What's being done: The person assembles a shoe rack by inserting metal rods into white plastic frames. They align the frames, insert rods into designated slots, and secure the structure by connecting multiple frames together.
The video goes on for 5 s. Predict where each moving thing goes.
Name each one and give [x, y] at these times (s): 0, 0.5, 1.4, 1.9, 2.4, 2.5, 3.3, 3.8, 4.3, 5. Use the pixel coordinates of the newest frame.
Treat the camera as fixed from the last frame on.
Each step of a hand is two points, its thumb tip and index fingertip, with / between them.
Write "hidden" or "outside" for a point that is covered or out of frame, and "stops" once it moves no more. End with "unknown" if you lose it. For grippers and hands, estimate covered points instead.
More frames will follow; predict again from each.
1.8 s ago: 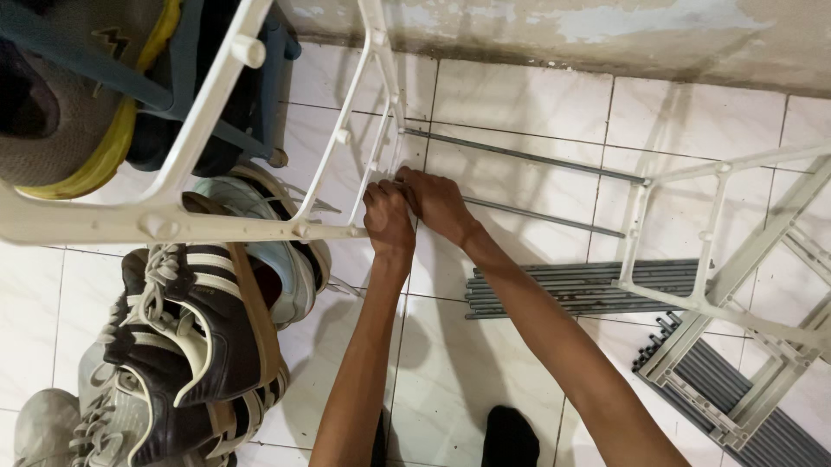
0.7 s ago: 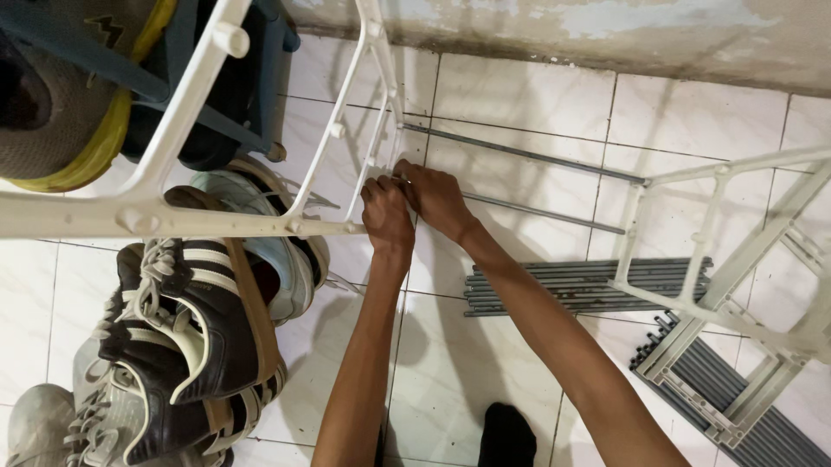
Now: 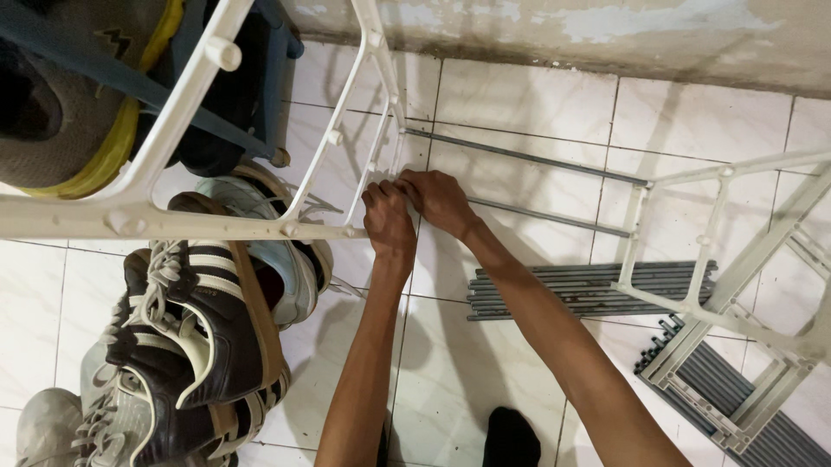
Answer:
white plastic rack side frame: [273, 143] [269, 143] [272, 146] [267, 146] [259, 143] [257, 143] [252, 146] [231, 146] [233, 145] [314, 172]
gray metal rod: [514, 210] [513, 210] [512, 213] [509, 216] [510, 218] [510, 217] [512, 208] [518, 200] [500, 199] [523, 222]
left hand: [393, 213]/[391, 195] [390, 204]/[389, 196] [389, 207]/[389, 199] [388, 208]/[387, 198] [389, 198]/[386, 200] [385, 204]/[385, 199] [389, 202]/[386, 196] [374, 205]/[373, 196] [377, 206]/[370, 194] [485, 237]/[485, 215]
right hand: [404, 186]/[400, 184] [405, 193]/[398, 182] [400, 194]/[395, 183] [399, 187]/[396, 188] [400, 192]/[397, 183] [400, 191]/[396, 183] [397, 188]/[394, 186] [394, 184]/[402, 185] [408, 207]/[410, 200] [529, 222]/[533, 220]

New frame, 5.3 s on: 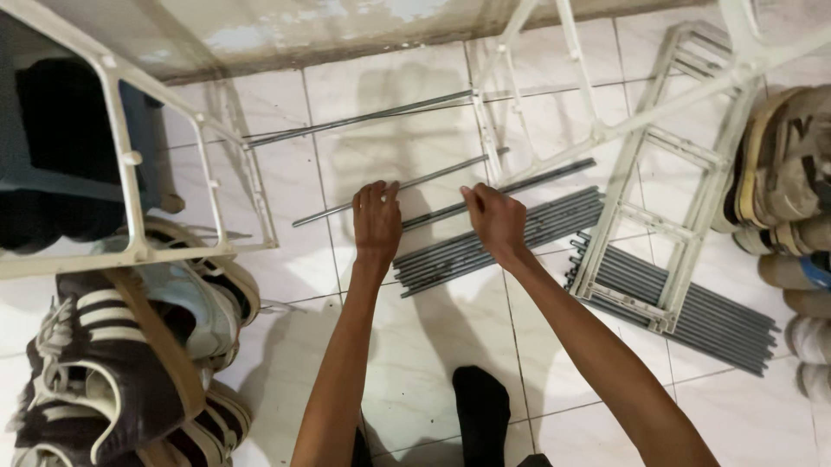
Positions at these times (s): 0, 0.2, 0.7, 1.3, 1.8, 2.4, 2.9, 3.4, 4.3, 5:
white plastic rack side frame: [127, 162] [127, 162] [127, 162] [127, 162] [127, 162] [127, 162] [127, 162] [127, 162] [14, 128] [94, 162]
white plastic rack side frame: [617, 71] [591, 80] [529, 87] [558, 91] [553, 74] stops
gray metal rod: [400, 187] [400, 192] [407, 207] [451, 227] [458, 215] [468, 215] [480, 215] hidden hidden hidden
gray metal rod: [361, 118] [361, 118] [361, 118] [361, 118] [361, 118] [361, 118] [361, 118] [361, 118] [340, 111] [354, 115]
left hand: [394, 204]/[395, 183] [397, 208]/[402, 186] [396, 217]/[410, 204] [446, 228]/[458, 215] [466, 247]/[464, 213] [459, 247]/[464, 219] [448, 246]/[452, 226] [428, 228]/[429, 208] [243, 187]/[225, 159] [229, 157]/[214, 143]
right hand: [463, 189]/[478, 208] [495, 191]/[511, 203] [508, 171]/[521, 177] [507, 177]/[516, 178] [496, 204]/[501, 196] [484, 220]/[490, 202] [493, 219]/[500, 198] [470, 204]/[474, 188] [302, 151]/[295, 129] [265, 147]/[258, 131]

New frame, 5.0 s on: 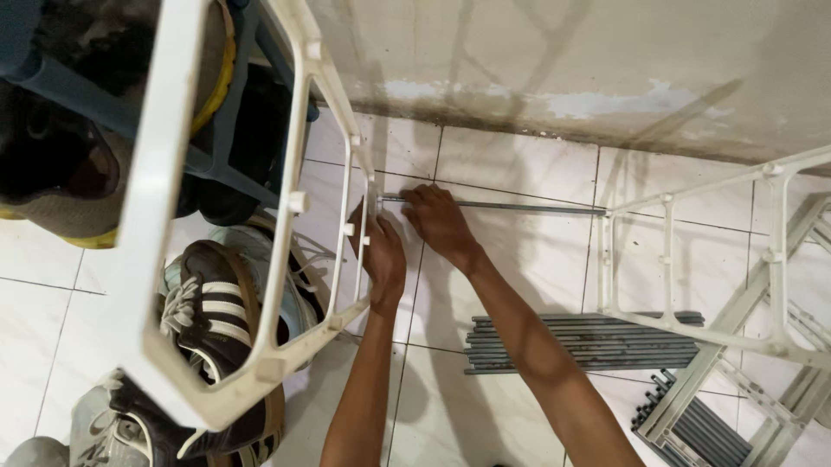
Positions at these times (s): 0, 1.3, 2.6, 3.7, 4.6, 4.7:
white plastic rack side frame: [288, 208] [294, 216] [286, 218] [267, 210] stops
left hand: [379, 218]/[370, 202] [389, 198]/[381, 194] [388, 200]/[384, 192] [397, 217]/[378, 190] [393, 231]/[387, 195] [393, 230]/[387, 194]
right hand: [406, 213]/[404, 197] [391, 195]/[395, 197] [397, 201]/[399, 193] [393, 198]/[390, 189] stops

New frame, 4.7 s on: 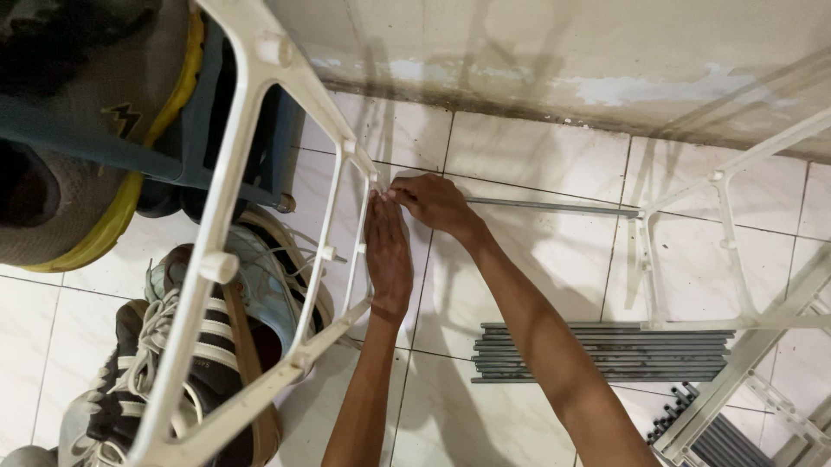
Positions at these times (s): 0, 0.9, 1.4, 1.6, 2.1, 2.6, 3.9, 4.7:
white plastic rack side frame: [234, 240] [229, 244] [233, 238] [234, 240] [233, 236] [226, 238] [246, 246] [412, 309]
white plastic rack side frame: [747, 244] [747, 244] [747, 244] [747, 244] [747, 244] [747, 244] [747, 244] outside
gray metal rod: [512, 202] [513, 205] [512, 209] [512, 213] [513, 212] [512, 210] [509, 217] [517, 236]
left hand: [394, 233]/[387, 196] [391, 232]/[386, 195] [390, 230]/[387, 197] [394, 229]/[387, 197] [391, 231]/[388, 197] [390, 235]/[385, 196] [395, 231]/[383, 200] [550, 247]/[554, 221]
right hand: [391, 195]/[394, 197] [393, 195]/[397, 197] [394, 197]/[395, 191] [395, 200]/[393, 192] [392, 195]/[395, 197] [392, 195]/[395, 194] [457, 200]/[463, 201] [629, 270]/[675, 251]

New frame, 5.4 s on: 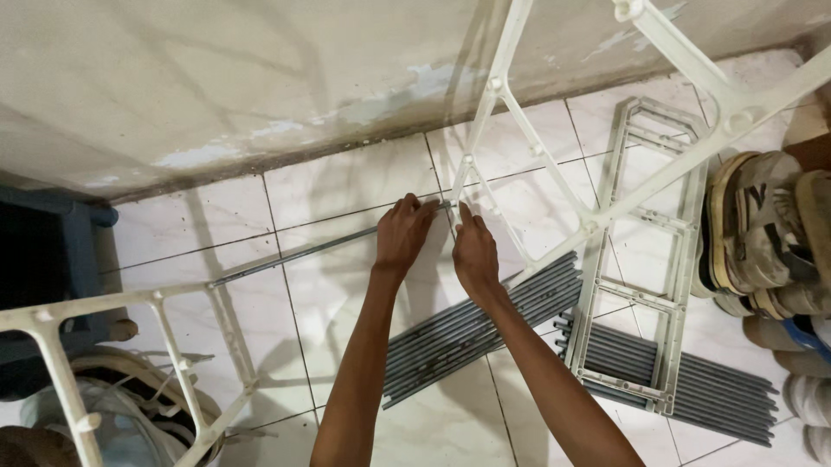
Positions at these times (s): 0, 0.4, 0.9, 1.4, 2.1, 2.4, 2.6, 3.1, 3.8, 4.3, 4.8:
white plastic rack side frame: [610, 123] [609, 135] [611, 175] [623, 195] [624, 194] [657, 175] [679, 185] [619, 167] [543, 78] [524, 64] [514, 72]
gray metal rod: [332, 244] [331, 248] [331, 253] [333, 253] [329, 257] [313, 268] [316, 255] [312, 258] [305, 258] [306, 260] [316, 256]
left hand: [432, 213]/[435, 202] [438, 211]/[439, 203] [441, 210]/[440, 204] [446, 211]/[441, 207] [443, 211]/[440, 204] [413, 204]/[417, 201] [420, 203]/[416, 201] [423, 211]/[417, 209] [419, 216]/[415, 210] [417, 222]/[409, 204] [384, 232]/[377, 216]
right hand: [460, 229]/[462, 203] [458, 231]/[458, 203] [458, 228]/[460, 203] [463, 232]/[463, 205] [461, 231]/[459, 204] [478, 221]/[484, 201] [495, 222]/[501, 200] [480, 218]/[482, 196] [455, 212]/[440, 198] [435, 216]/[435, 201] [421, 225]/[418, 215]

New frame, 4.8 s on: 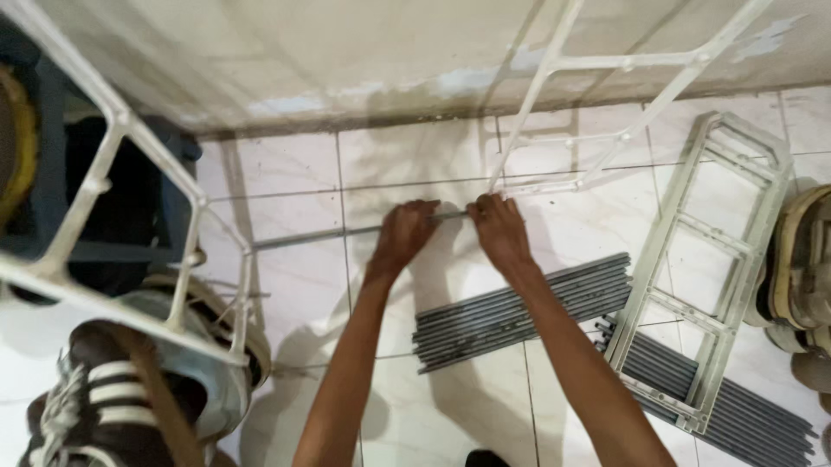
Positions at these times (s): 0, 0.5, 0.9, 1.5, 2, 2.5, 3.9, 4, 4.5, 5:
white plastic rack side frame: [130, 214] [130, 214] outside [48, 219] [113, 212] [102, 213] [99, 223] [89, 222] [91, 240] [128, 235]
gray metal rod: [370, 230] [377, 229] [383, 234] [430, 247] [463, 263] [474, 268] [486, 276] [488, 281] [487, 301] [489, 295]
left hand: [438, 218]/[434, 201] [347, 233]/[353, 225] [263, 231]/[260, 223] [291, 246]/[287, 236] [323, 239]/[321, 238] [325, 236]/[325, 234] [334, 250]/[332, 254] [330, 252]/[332, 253] [338, 253]/[338, 254] [345, 248]/[344, 251]
right hand: [475, 216]/[473, 207] [391, 244]/[386, 224] [365, 240]/[361, 235] [360, 242]/[370, 234] [346, 236]/[352, 231] [348, 233]/[361, 238] [351, 251]/[347, 247] [349, 249]/[347, 246] [365, 241]/[362, 257] [354, 243]/[367, 248]

